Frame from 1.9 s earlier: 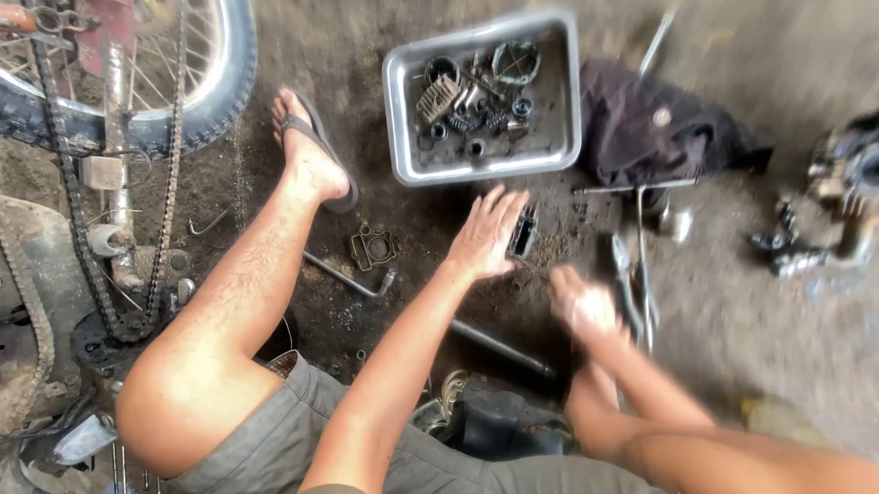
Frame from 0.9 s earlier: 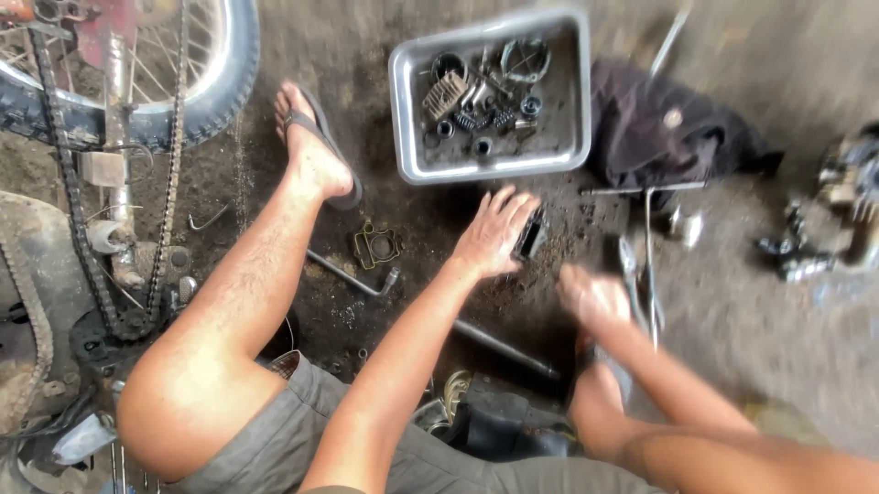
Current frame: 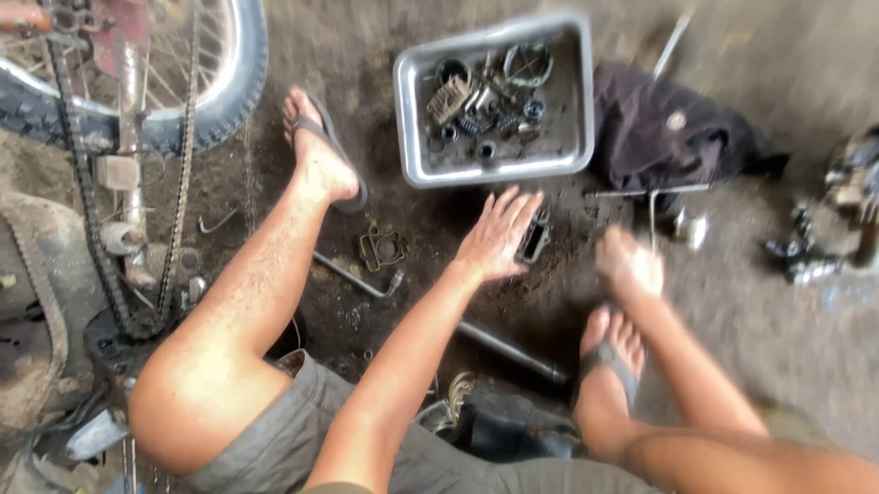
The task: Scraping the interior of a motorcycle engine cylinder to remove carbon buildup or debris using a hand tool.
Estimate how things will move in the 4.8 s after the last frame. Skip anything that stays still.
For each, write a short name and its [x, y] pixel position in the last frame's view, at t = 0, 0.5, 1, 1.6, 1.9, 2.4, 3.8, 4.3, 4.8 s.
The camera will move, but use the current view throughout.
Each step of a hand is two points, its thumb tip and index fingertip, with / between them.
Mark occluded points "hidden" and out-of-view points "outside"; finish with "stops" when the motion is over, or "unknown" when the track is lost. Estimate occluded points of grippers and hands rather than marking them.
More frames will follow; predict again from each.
black finned engine cylinder: [533, 235] [522, 234] [517, 233] [515, 234] [517, 233] [515, 231] stops
metal scraper blade: hidden [557, 284] [531, 276] [533, 266] [532, 266] [532, 272] [529, 267] [533, 268] [535, 263]
left hand: [522, 272]/[540, 193] [516, 274]/[525, 202] [525, 286]/[509, 213] [530, 269]/[518, 218] [531, 265]/[517, 217] stops
right hand: [597, 247]/[611, 251] [564, 300]/[559, 280] [542, 288]/[545, 274] [540, 279]/[548, 273] [544, 281]/[549, 277] [540, 285]/[545, 279] [538, 282]/[541, 279] [539, 283]/[542, 282] [539, 277]/[545, 273]

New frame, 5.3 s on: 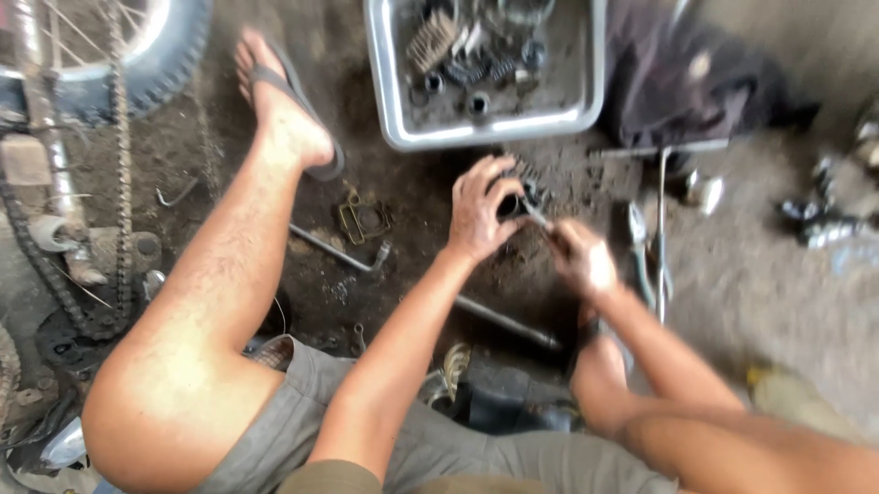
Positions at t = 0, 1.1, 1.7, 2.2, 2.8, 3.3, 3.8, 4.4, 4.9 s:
metal scraper blade: [544, 224] [538, 237] [538, 239] [541, 230] [543, 219] [556, 227] hidden hidden [559, 208]
left hand: [534, 218]/[521, 191] [536, 227]/[522, 191] [540, 241]/[522, 178] [543, 230]/[519, 185] [540, 214]/[518, 180] [556, 225]/[509, 162] [561, 199]/[476, 167] [545, 192]/[480, 166] [563, 200]/[488, 158]
right hand: [546, 240]/[552, 239] [538, 251]/[546, 252] [541, 254]/[548, 249] [547, 244]/[555, 241] [538, 233]/[546, 230] [568, 216]/[573, 216] [545, 230]/[549, 216] [537, 238]/[549, 212] [554, 238]/[560, 232]

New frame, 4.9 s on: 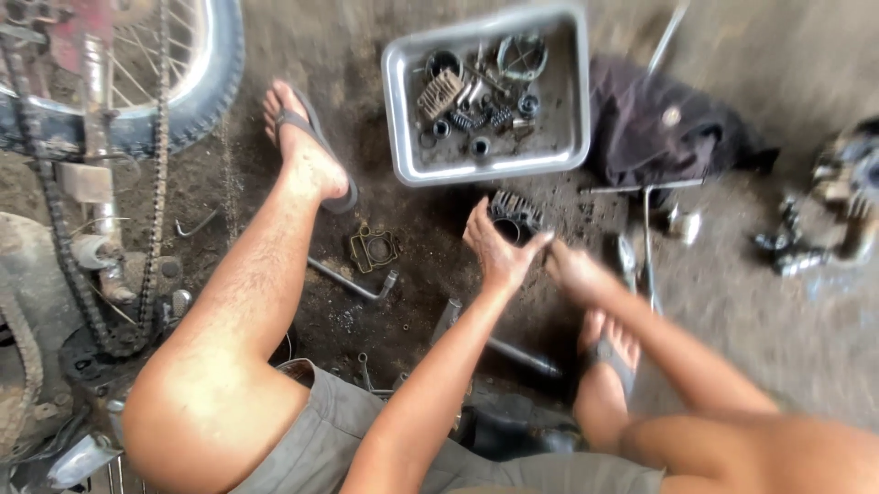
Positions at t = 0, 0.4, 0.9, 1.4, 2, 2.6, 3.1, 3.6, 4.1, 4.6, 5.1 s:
metal scraper blade: [549, 244] [709, 247] [770, 166] [557, 256] [535, 260] [530, 264] [546, 239] [561, 216] [536, 235] [537, 239] [568, 204]
left hand: [553, 233]/[484, 198] [522, 247]/[474, 195] [500, 258]/[512, 183] [524, 256]/[507, 186] [522, 262]/[536, 205] [528, 264]/[508, 203] [496, 255]/[514, 192] [525, 253]/[497, 184] [539, 236]/[518, 188] [533, 232]/[519, 188] [533, 228]/[506, 187]
right hand: [546, 271]/[551, 266] [652, 292]/[654, 287] [630, 298]/[631, 286] [578, 280]/[570, 259] [538, 273]/[545, 254] [534, 280]/[541, 265] [543, 250]/[549, 242] [557, 225]/[564, 223] [537, 250]/[542, 248] [541, 256]/[548, 254] [564, 217]/[569, 219]

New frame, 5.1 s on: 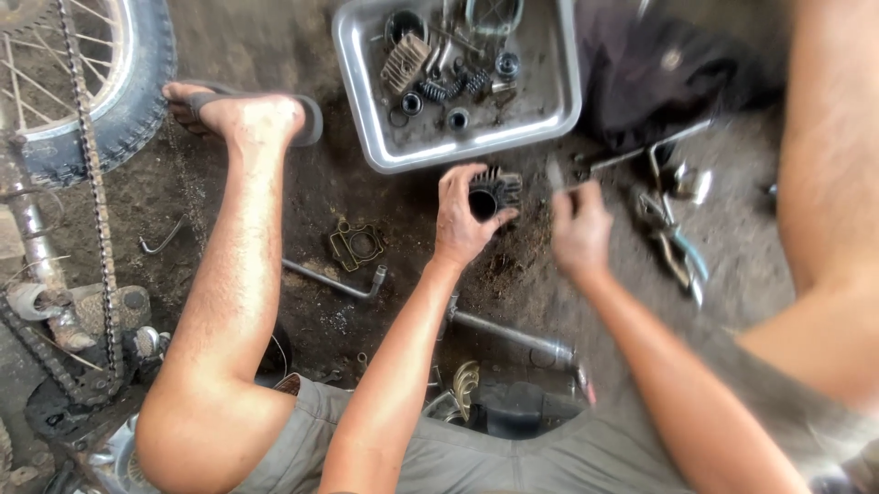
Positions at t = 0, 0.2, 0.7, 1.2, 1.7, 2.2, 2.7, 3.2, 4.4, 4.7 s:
metal scraper blade: [556, 182] [562, 197] [529, 214] [515, 216] [518, 214] [544, 233] stops
T-handle socket wrench: [665, 200] [665, 200] [665, 200] [665, 200] [665, 200] [665, 200] [661, 177] [535, 266] [541, 245] [535, 248]
left hand: [518, 215]/[484, 169] [522, 228]/[480, 160] [520, 232]/[483, 163] [515, 223]/[484, 165] [519, 217]/[494, 172] [514, 212]/[496, 180] [497, 198]/[480, 172] [515, 197]/[532, 179] [509, 237]/[464, 169] [507, 237]/[462, 169]
right hand: [553, 198]/[558, 199] [556, 213]/[567, 210] [536, 230]/[539, 228] [521, 224]/[527, 224] [518, 228]/[521, 226] [600, 187]/[612, 192] [647, 187]/[658, 177] [548, 248]/[546, 225] [591, 279]/[587, 244] [583, 278]/[578, 244]

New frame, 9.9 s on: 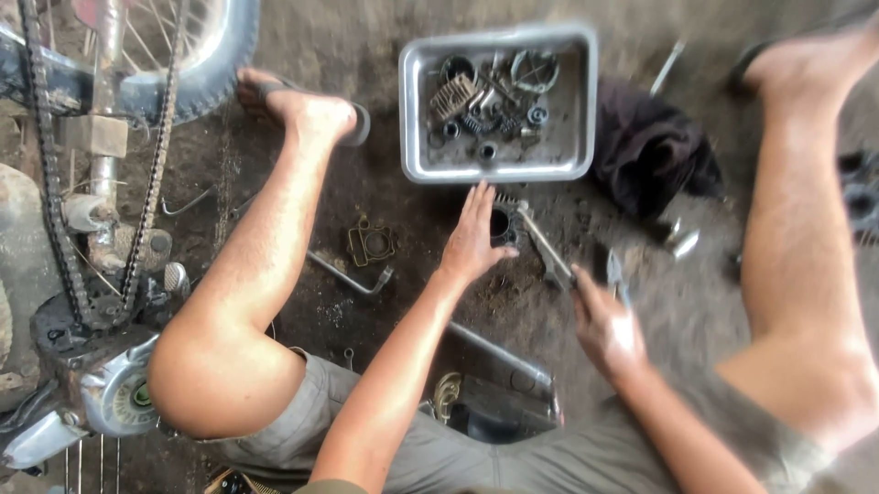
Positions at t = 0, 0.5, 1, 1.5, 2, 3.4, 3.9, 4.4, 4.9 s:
black finned engine cylinder: [503, 221] [501, 221] [502, 221] [501, 223] [503, 222] [508, 228] stops
metal scraper blade: [548, 265] [548, 265] [548, 265] [548, 265] [548, 265] [548, 265] [556, 251] [519, 269] [532, 250]
T-handle socket wrench: [551, 251] [545, 251] [550, 254] [543, 252] [553, 250] [620, 225] stops
left hand: [518, 257]/[493, 188] [517, 258]/[493, 189] [518, 256]/[494, 189] [518, 257]/[493, 189] [519, 258]/[495, 190] [509, 262]/[509, 196] [517, 275]/[513, 213] [514, 263]/[519, 228] [530, 245]/[514, 230]
right hand: [573, 295]/[572, 267] [574, 302]/[573, 273] [577, 303]/[576, 273] [573, 299]/[571, 272] [576, 300]/[575, 268] [591, 265]/[614, 244] [556, 281]/[568, 269] [520, 282]/[526, 284] [528, 266]/[528, 273]

